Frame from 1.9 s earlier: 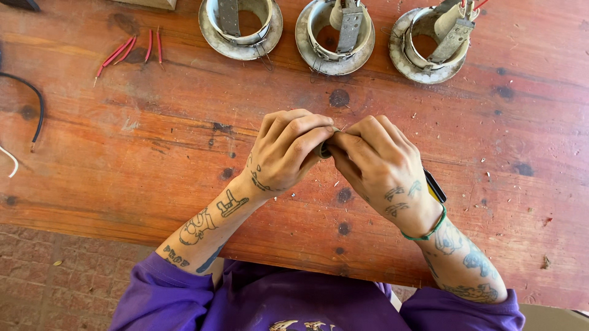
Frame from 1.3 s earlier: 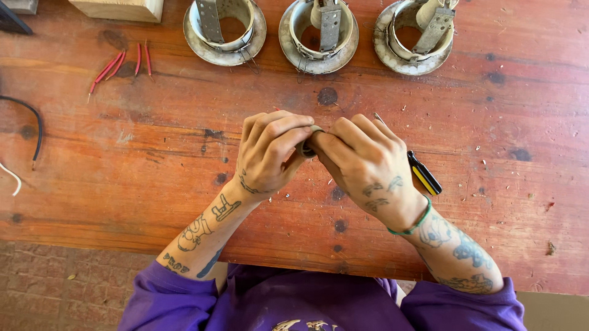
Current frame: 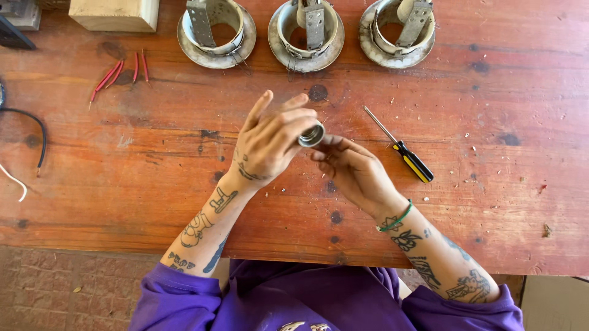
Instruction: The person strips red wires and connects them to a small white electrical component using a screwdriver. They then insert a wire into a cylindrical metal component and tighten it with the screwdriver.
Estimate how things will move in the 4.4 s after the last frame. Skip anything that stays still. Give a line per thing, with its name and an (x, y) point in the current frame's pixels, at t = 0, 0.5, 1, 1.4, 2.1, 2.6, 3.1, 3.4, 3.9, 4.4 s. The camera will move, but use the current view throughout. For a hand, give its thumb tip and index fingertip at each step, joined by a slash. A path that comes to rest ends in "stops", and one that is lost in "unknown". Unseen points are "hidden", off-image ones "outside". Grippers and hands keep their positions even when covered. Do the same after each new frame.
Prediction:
gray cylindrical lamp socket with red wire: (310, 134) (314, 135) (313, 136) (320, 143) (321, 143) (318, 148) (315, 154) (312, 152) (314, 150) (310, 147)
left hand: (318, 136)/(318, 118) (324, 140)/(319, 116) (326, 152)/(313, 118) (328, 151)/(321, 124) (329, 151)/(322, 124) (327, 153)/(319, 128) (323, 150)/(318, 133) (319, 153)/(317, 130) (317, 151)/(317, 130) (321, 153)/(305, 127)
right hand: (334, 158)/(320, 140) (361, 128)/(358, 113) (358, 128)/(355, 124) (362, 119)/(359, 113) (359, 131)/(356, 120) (355, 141)/(352, 131) (329, 147)/(330, 150) (323, 144)/(330, 150) (336, 138)/(334, 151) (356, 147)/(358, 142)

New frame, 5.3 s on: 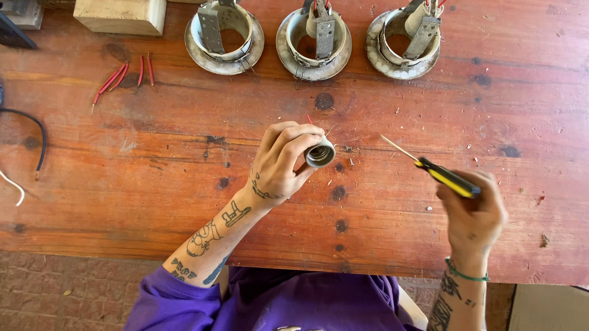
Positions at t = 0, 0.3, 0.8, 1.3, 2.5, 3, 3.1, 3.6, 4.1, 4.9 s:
black and yellow screwdriver: (431, 167) (421, 212) (362, 203) (366, 205) (359, 203) (435, 224) (458, 210) (385, 168) (384, 155) (382, 129)
left hand: (323, 150)/(317, 137) (325, 149)/(316, 139) (328, 151)/(319, 142) (330, 153)/(322, 141) (331, 156)/(324, 144) (330, 157)/(323, 140) (332, 159)/(323, 137) (322, 159)/(324, 134) (318, 166)/(313, 127) (325, 150)/(325, 136)
right hand: (437, 187)/(457, 175) (473, 251)/(484, 233) (385, 249)/(394, 228) (383, 251)/(397, 233) (371, 247)/(384, 230) (478, 286)/(502, 270) (487, 240)/(516, 247) (400, 202)/(377, 189) (325, 173)/(327, 134) (352, 165)/(354, 157)

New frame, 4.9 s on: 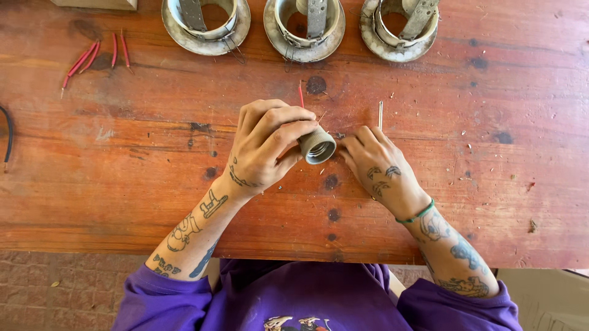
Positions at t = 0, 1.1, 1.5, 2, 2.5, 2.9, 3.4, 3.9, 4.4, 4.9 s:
gray cylindrical lamp socket with red wire: (316, 144) (318, 143) (321, 147) (320, 145) (314, 147) (309, 137) stops
black and yellow screwdriver: (381, 118) (381, 118) (381, 118) (381, 118) (392, 160) (371, 214) (363, 202) stops
left hand: (317, 138)/(316, 123) (323, 149)/(320, 124) (324, 148)/(322, 127) (319, 150)/(322, 122) (316, 140)/(314, 130) (299, 127)/(302, 120) (308, 129)/(304, 120) (304, 128)/(304, 118) stops
right hand: (344, 153)/(346, 144) (335, 148)/(328, 141) (331, 143)/(335, 146) (372, 162)/(361, 152) (398, 180)/(403, 161) (379, 238)/(386, 234) (371, 222)/(370, 217) (369, 221)/(361, 210) (367, 224)/(359, 209) (371, 227)/(361, 212)

